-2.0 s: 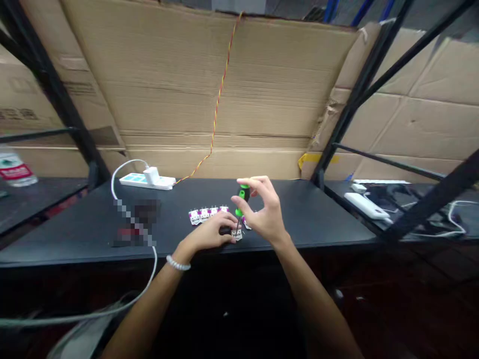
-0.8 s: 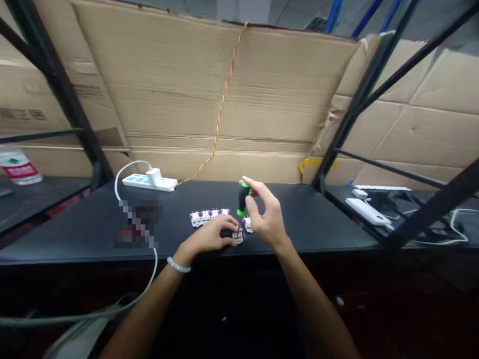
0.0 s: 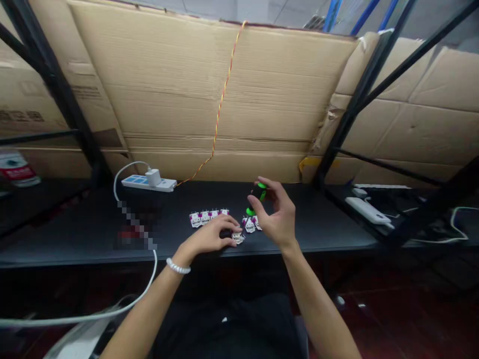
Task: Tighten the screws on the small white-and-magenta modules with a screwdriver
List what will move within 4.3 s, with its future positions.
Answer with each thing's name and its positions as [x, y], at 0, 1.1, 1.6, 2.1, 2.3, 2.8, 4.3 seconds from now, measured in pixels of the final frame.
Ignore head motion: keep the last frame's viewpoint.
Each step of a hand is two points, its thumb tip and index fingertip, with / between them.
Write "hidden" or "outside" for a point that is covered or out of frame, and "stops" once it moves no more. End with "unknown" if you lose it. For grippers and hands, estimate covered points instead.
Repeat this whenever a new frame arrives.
green and black screwdriver: [254, 202] [280, 205] [291, 203] stops
white-and-magenta module: [238, 237] [239, 237] hidden hidden hidden [241, 228] [238, 224]
left hand: [237, 245]/[242, 235] [243, 244]/[249, 240] [242, 244]/[251, 246] [240, 237]/[249, 241] [238, 235]/[247, 238] [240, 232]/[246, 232] [215, 226]/[224, 217]
right hand: [251, 198]/[256, 180] [276, 200]/[286, 186] [287, 198]/[297, 185] stops

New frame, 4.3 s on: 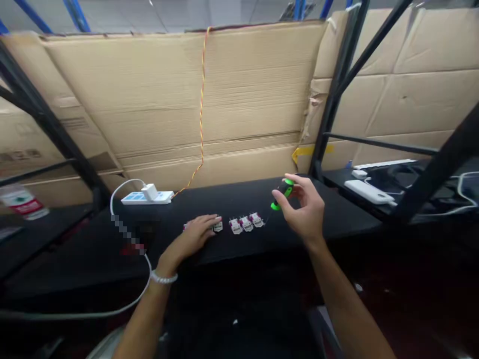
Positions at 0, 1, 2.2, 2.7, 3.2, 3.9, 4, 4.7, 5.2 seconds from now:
green and black screwdriver: [281, 197] [251, 209] [233, 219] [233, 214] [231, 212] [231, 211] [232, 211] [229, 216] [228, 213]
white-and-magenta module: [217, 225] [232, 244] stops
left hand: [213, 231]/[221, 221] [233, 250]/[236, 241] [233, 253]/[235, 246] stops
right hand: [275, 192]/[283, 178] [247, 211]/[253, 190] [229, 218]/[228, 201] [234, 209]/[227, 196] [231, 209]/[223, 191] [232, 204]/[223, 190] [228, 206]/[227, 194] [224, 212]/[221, 196] [230, 208]/[214, 191]

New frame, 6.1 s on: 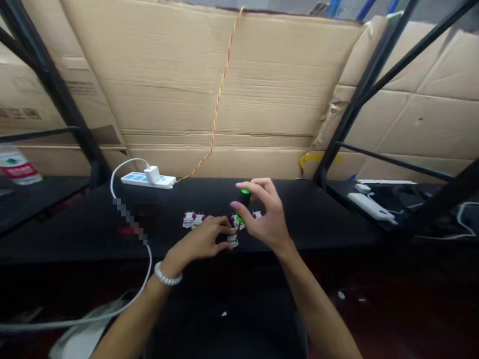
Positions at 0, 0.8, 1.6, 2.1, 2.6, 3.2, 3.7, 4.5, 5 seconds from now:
green and black screwdriver: [242, 207] [242, 207] [242, 204] [240, 206] [243, 204] [245, 204] [248, 203] [249, 206] [253, 205]
right hand: [240, 202]/[236, 186] [239, 200]/[235, 182] [247, 198]/[235, 180] [237, 202]/[234, 183] [244, 199]/[236, 180] [250, 201]/[243, 177] [255, 200]/[247, 177] [248, 203]/[244, 179] [253, 202]/[252, 177]

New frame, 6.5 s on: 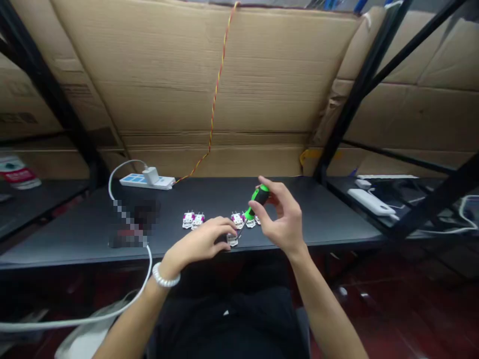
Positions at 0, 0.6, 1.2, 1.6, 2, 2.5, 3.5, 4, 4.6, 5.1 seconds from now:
green and black screwdriver: [256, 204] [248, 206] [247, 205] [277, 198] [286, 210] [275, 220] [276, 218] [271, 211] [285, 209] [255, 236]
white-and-magenta module: [237, 219] [237, 219] [237, 219] [237, 219] [240, 220] [241, 219] [241, 213] [240, 210] [235, 209] [235, 209]
white-and-magenta module: [250, 221] [250, 221] [250, 221] [250, 221] [250, 221] [251, 218] [250, 216] [247, 210] stops
white-and-magenta module: [258, 219] [258, 219] [258, 219] [258, 219] [258, 219] [261, 216] [259, 213] [255, 207] stops
left hand: [229, 245]/[238, 240] [230, 245]/[236, 242] [231, 244]/[237, 242] [228, 245]/[237, 239] [242, 225]/[245, 223] [241, 225]/[244, 223] [243, 221]/[244, 221] [240, 215]/[242, 215] [232, 236]/[238, 231] [231, 230]/[235, 229]
right hand: [253, 203]/[257, 179] [244, 205]/[247, 182] [244, 204]/[247, 181] [276, 194]/[286, 173] [273, 210]/[266, 203] [263, 223]/[260, 216] [266, 219]/[259, 216] [262, 214]/[256, 211] [273, 211]/[263, 202] [243, 238]/[239, 241]

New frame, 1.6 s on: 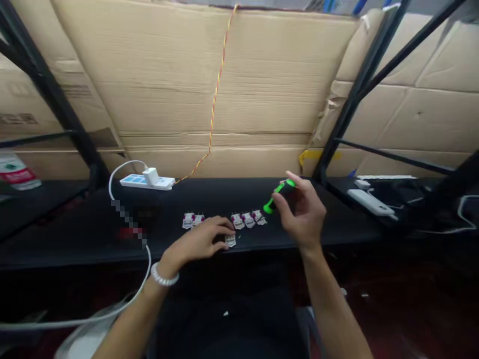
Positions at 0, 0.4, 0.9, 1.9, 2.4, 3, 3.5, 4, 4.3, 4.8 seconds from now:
green and black screwdriver: [276, 198] [285, 210] [274, 220] [276, 218] [271, 211] [284, 209] [254, 236] [258, 220] [261, 196] [248, 197]
white-and-magenta module: [237, 221] [240, 221] [241, 220] [240, 213] [240, 211] [235, 210] stops
white-and-magenta module: [231, 239] [231, 240] [231, 240] [231, 240] [231, 240] [230, 236] [230, 231] [234, 228] stops
white-and-magenta module: [259, 217] [259, 217] [260, 216] [258, 214] [255, 208] stops
left hand: [228, 246]/[236, 240] [241, 225]/[244, 223] [241, 226]/[244, 224] [242, 221]/[243, 222] [239, 215]/[241, 216] [232, 237]/[238, 231] [230, 231]/[235, 229] [235, 233]/[240, 226] stops
right hand: [275, 195]/[285, 174] [272, 210]/[265, 204] [263, 223]/[260, 216] [265, 220]/[259, 217] [262, 214]/[256, 212] [273, 211]/[262, 202] [242, 238]/[239, 241] [256, 228]/[239, 214] [255, 197]/[257, 172] [243, 193]/[247, 177]

